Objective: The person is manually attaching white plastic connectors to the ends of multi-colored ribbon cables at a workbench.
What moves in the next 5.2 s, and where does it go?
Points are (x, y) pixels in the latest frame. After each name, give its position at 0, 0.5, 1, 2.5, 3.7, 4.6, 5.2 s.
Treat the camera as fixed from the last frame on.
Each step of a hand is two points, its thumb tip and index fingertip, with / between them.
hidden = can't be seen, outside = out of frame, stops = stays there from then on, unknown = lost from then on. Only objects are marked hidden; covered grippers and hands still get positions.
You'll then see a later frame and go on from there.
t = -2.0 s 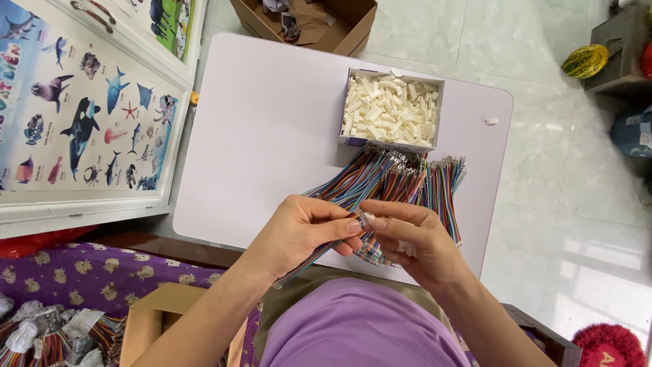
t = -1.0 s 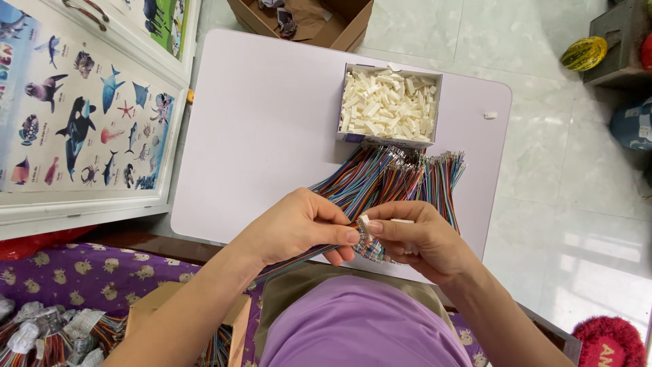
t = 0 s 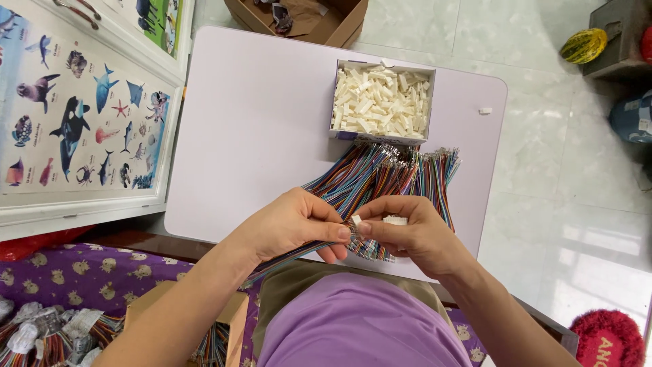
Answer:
rainbow ribbon cable: (300, 251) (325, 243) (310, 249) (265, 179) stops
rainbow ribbon cable: hidden hidden hidden hidden (349, 170) (334, 246) (334, 249)
handful of white plastic connectors: (395, 221) (393, 220) (388, 217) (406, 212) (379, 226) (410, 220) (406, 203)
white plastic connector: (356, 219) (355, 215) (352, 212) (297, 152) stops
left hand: (349, 232)/(348, 241) (350, 233)/(348, 241) (346, 225)/(350, 236) (302, 192)/(298, 185) (345, 208)/(357, 212) (354, 199)/(364, 203) (358, 213)/(367, 218)
right hand: (364, 227)/(359, 221) (361, 223)/(357, 219) (357, 218)/(353, 219) (396, 174)/(379, 173) (351, 225)/(351, 236) (377, 211)/(361, 223) (373, 187)/(371, 213)

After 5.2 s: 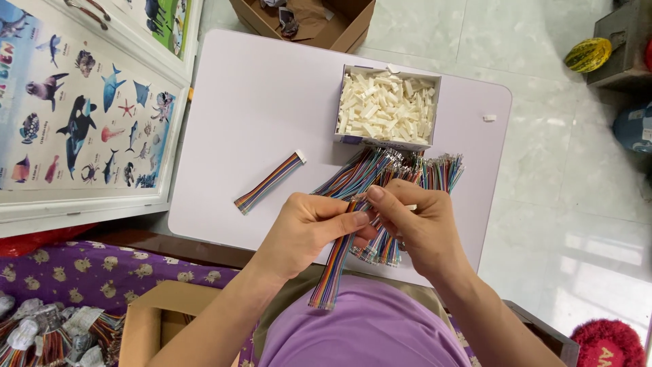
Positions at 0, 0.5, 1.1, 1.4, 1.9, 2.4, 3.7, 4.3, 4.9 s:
rainbow ribbon cable: (337, 253) (336, 263) (327, 254) (325, 262) (316, 256) (316, 255) (304, 258) (296, 264) (333, 223)
handful of white plastic connectors: (410, 209) (404, 207) (398, 207) (397, 231) (392, 239) (388, 252) (394, 233) (392, 225) (394, 217)
white plastic connector: hidden hidden hidden hidden (367, 215) (371, 231) (364, 226) (361, 220) (362, 213)
left hand: (362, 217)/(370, 223) (364, 220)/(372, 227) (356, 208)/(366, 219) (356, 223)/(365, 233) (348, 222)/(357, 232) (356, 227)/(363, 238) (353, 238)/(353, 248) (357, 233)/(357, 244) (354, 225)/(347, 240)
right hand: (377, 192)/(375, 218) (370, 196)/(359, 211) (371, 190)/(357, 202) (386, 204)/(351, 194) (378, 216)/(349, 205) (373, 236)/(364, 247) (375, 230)/(368, 226) (364, 226)/(363, 228) (365, 220)/(364, 220)

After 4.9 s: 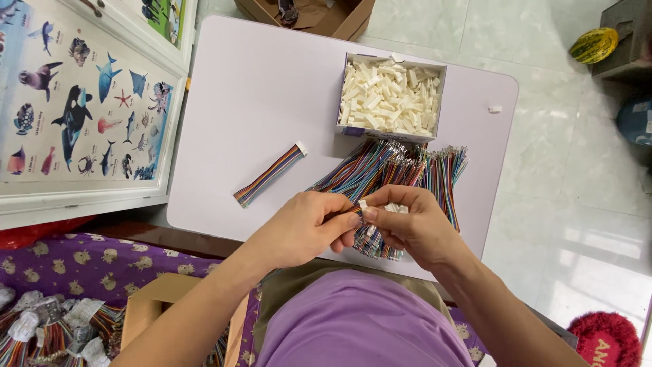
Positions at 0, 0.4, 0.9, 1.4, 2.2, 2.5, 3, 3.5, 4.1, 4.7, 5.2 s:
rainbow ribbon cable: (334, 216) (334, 214) (334, 218) (282, 157) (263, 167) stops
bundle of rainbow ribbon cables: (397, 178) (397, 178) (397, 178) (397, 178) (397, 178) (397, 178) (397, 178) (400, 205) (389, 196) (361, 185) (361, 185)
white plastic connector: (363, 206) (357, 204) (360, 202) (296, 147) (302, 148) stops
left hand: (354, 219)/(348, 233) (348, 216)/(340, 222) (349, 220)/(341, 229) (295, 161)/(293, 169) (329, 195)/(321, 194) (333, 202)/(323, 199) (342, 197)/(333, 189) (380, 230)/(360, 206) (380, 204)/(371, 204) (337, 214)/(328, 209) (337, 212)/(330, 216)
right hand: (365, 213)/(364, 213) (360, 209)/(360, 207) (363, 208)/(362, 206) (374, 192)/(366, 196) (348, 217)/(337, 234) (352, 225)/(343, 237) (373, 199)/(365, 190) (410, 235)/(403, 243) (383, 230)/(378, 209) (365, 223)/(360, 228) (366, 223)/(358, 227)

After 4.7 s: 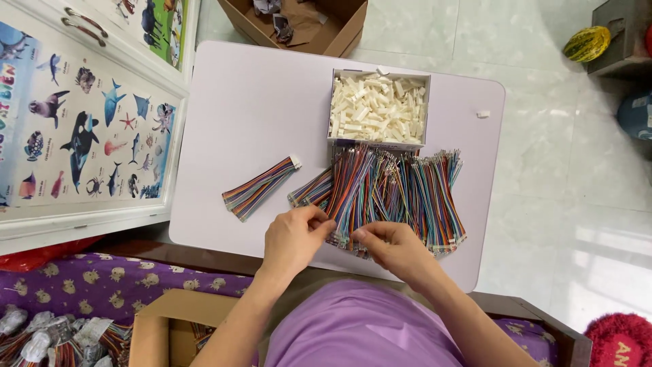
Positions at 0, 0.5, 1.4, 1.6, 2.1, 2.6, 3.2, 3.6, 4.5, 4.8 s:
rainbow ribbon cable: hidden (347, 200) (361, 204) (357, 207) (347, 261) (339, 264) (326, 268) (322, 263) (320, 267) (357, 258)
handful of white plastic connectors: hidden hidden hidden hidden (412, 238) hidden hidden hidden (394, 244) (396, 245)
white plastic connector: hidden hidden hidden hidden hidden hidden hidden hidden (356, 229) (356, 242)
left hand: (332, 224)/(323, 219) (332, 222)/(326, 226) (367, 246)/(380, 239) (364, 237)/(373, 237) (370, 232)/(379, 235) (363, 234)/(373, 238) (362, 230)/(372, 238) (354, 227)/(366, 233) (352, 247)/(363, 247) (357, 263)/(363, 266)
right hand: (360, 231)/(356, 237) (361, 232)/(354, 236) (371, 252)/(377, 272) (364, 260)/(360, 265) (392, 205)/(379, 228) (378, 208)/(366, 222) (372, 209)/(355, 215) (375, 203)/(354, 214) (372, 235)/(353, 233) (366, 253)/(350, 252)

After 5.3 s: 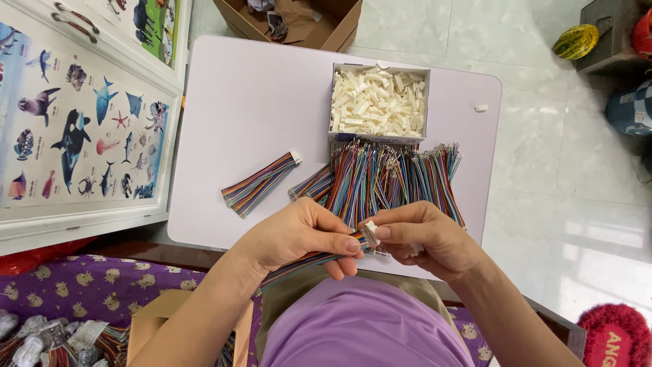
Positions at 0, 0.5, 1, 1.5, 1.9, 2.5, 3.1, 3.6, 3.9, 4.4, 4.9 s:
rainbow ribbon cable: (311, 260) (308, 258) (307, 255) (310, 253) (332, 247) (341, 220) (258, 177) stops
rainbow ribbon cable: hidden hidden hidden hidden hidden hidden hidden (365, 193) (378, 205) (347, 206) (355, 253)
handful of white plastic connectors: (412, 248) (414, 247) (415, 245) (404, 223) (398, 225) (398, 217) (422, 205) (390, 250) (423, 272) hidden hidden
white plastic connector: (371, 227) (371, 228) (370, 226) (366, 222) (362, 221) (363, 211) (294, 160) (301, 171) stops
left hand: (354, 243)/(357, 254) (357, 242)/(357, 253) (356, 237)/(357, 248) (355, 238)/(354, 246) (358, 231)/(360, 241) (356, 224)/(353, 237) (300, 177)/(294, 163) (363, 234)/(356, 228) (365, 240)/(376, 236) (344, 182)/(358, 186) (380, 221)/(390, 223)
right hand: (382, 230)/(367, 228) (382, 230)/(368, 229) (380, 229)/(366, 225) (374, 229)/(364, 228) (366, 228)/(362, 226) (369, 219)/(363, 219) (411, 170)/(399, 186) (370, 221)/(374, 249) (394, 248)/(391, 266) (373, 260)/(375, 269) (401, 187)/(379, 204)

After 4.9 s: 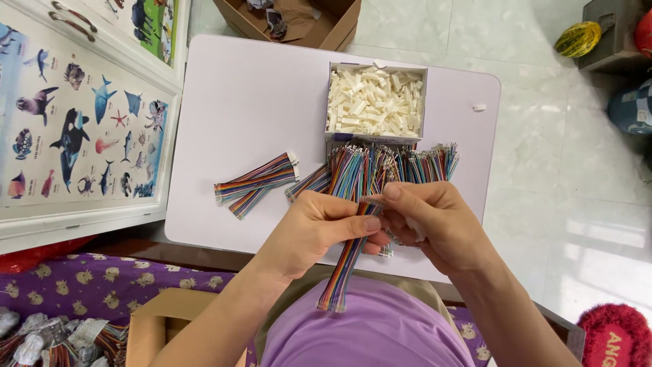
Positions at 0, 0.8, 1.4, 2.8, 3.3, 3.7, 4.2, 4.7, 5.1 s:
rainbow ribbon cable: (348, 255) (325, 245) (319, 264) (306, 258) (304, 258) (306, 255) (337, 236) (339, 228) (283, 176)
handful of white plastic connectors: hidden (394, 220) (387, 244) hidden (406, 227) (402, 222) (398, 225) (394, 221) (407, 220)
left hand: (373, 222)/(383, 224) (351, 211)/(362, 216) (354, 241)/(363, 246) (349, 242)/(351, 253) (352, 242)/(350, 252) (354, 242)/(352, 249) (350, 236)/(348, 251) (353, 230)/(349, 243) (298, 190)/(291, 171)
right hand: (394, 188)/(372, 205) (394, 193)/(366, 189) (368, 221)/(360, 219) (377, 228)/(362, 226) (377, 228)/(360, 225) (371, 229)/(365, 227) (366, 228)/(362, 229) (365, 222)/(361, 223) (401, 181)/(379, 200)

